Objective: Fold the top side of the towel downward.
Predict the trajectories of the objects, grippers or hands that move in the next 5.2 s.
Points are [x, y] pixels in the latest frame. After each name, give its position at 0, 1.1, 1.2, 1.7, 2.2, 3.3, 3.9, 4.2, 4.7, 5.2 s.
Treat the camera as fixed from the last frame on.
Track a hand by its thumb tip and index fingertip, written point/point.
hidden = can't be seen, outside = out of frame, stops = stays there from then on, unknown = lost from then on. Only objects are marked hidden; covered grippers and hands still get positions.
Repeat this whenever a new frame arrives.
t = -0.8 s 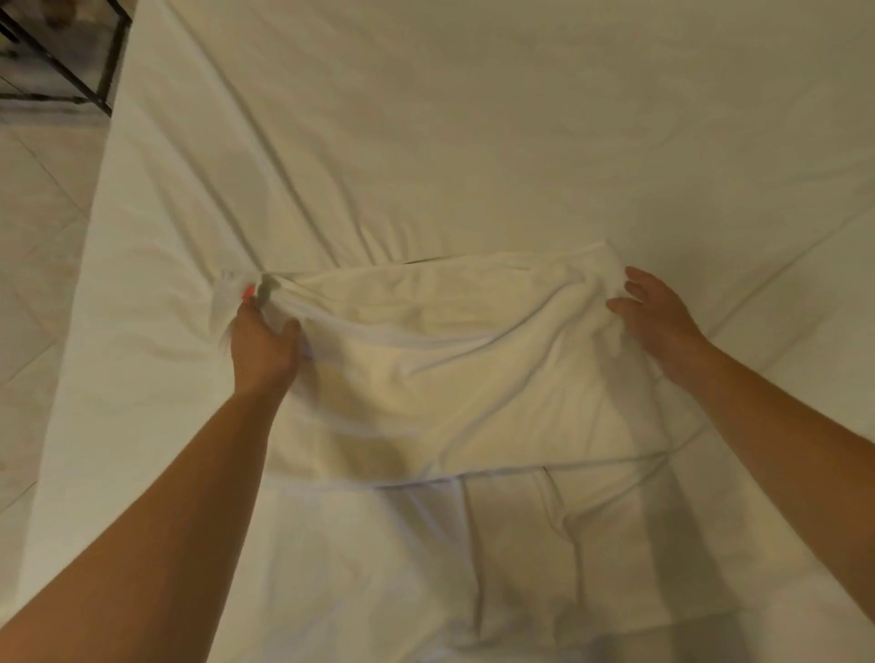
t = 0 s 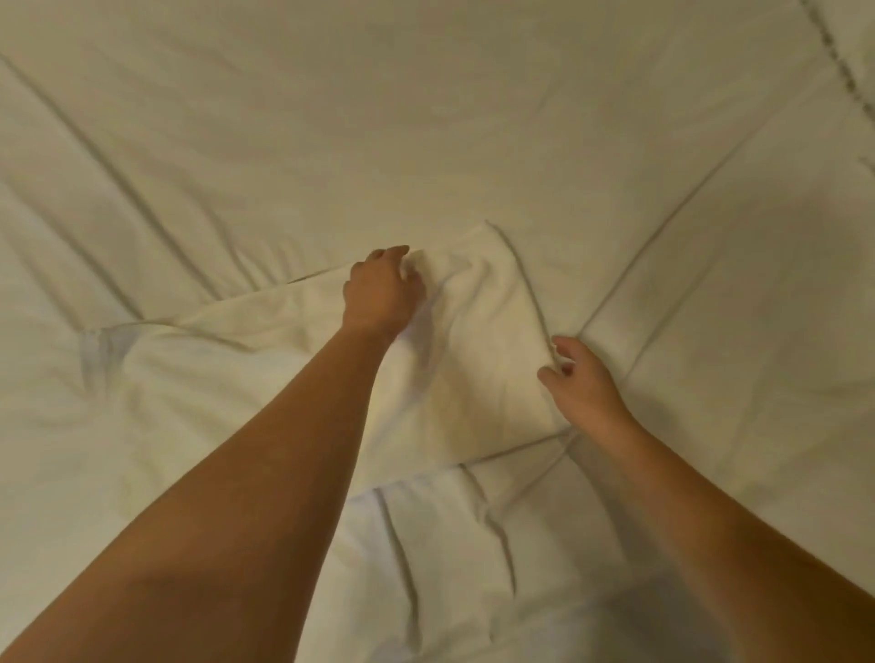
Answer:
white towel: [376, 383] [442, 401] [437, 401] [332, 418] [200, 415] [167, 422] [124, 432] [137, 431] [144, 427] [158, 423]
left hand: [414, 272]/[405, 249] [499, 265]/[507, 270] [487, 261]/[499, 264] [344, 273]/[379, 259] [121, 324]/[161, 292] [36, 398]/[71, 376] [18, 401]/[11, 379] [69, 427]/[44, 402] [95, 435]/[70, 403] [122, 435]/[93, 393]
right hand: [539, 375]/[548, 347] [547, 396]/[556, 402] [545, 397]/[552, 401] [424, 437]/[442, 440] [189, 500]/[219, 500] [60, 572]/[87, 515] [188, 440]/[174, 409] [221, 411]/[241, 357] [209, 408]/[211, 356] [208, 419]/[212, 357]

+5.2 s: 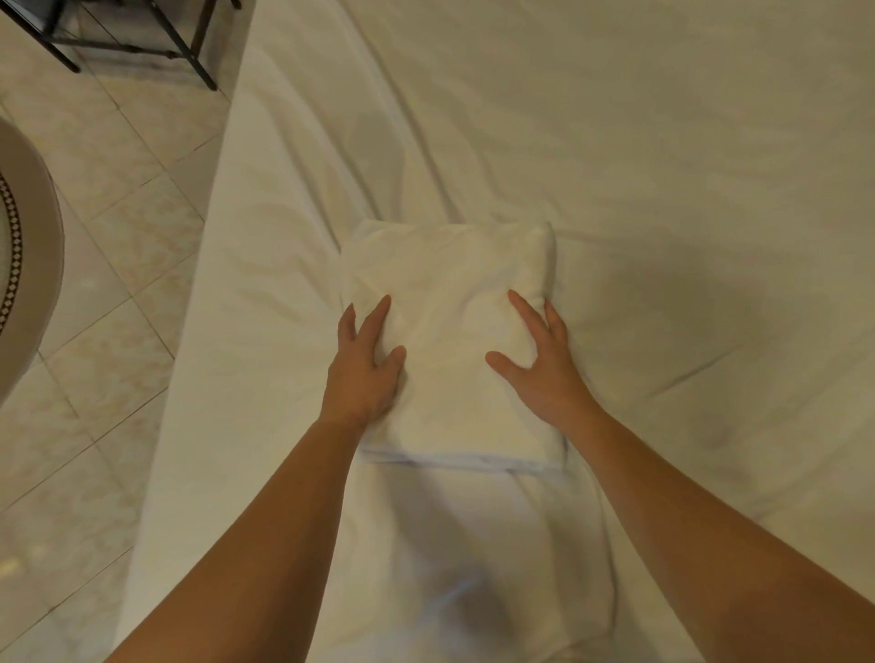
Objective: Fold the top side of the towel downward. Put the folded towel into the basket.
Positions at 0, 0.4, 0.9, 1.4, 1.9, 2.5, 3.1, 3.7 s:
white towel: [454, 344] [455, 345] [481, 381] [581, 621] outside hidden outside outside
left hand: [400, 345]/[384, 297] [394, 349]/[383, 302] [397, 388]/[391, 327] [401, 608]/[383, 490] outside unknown
right hand: [490, 355]/[512, 295] [508, 354]/[514, 295] [545, 377]/[543, 305] [684, 564]/[687, 439] outside outside outside outside

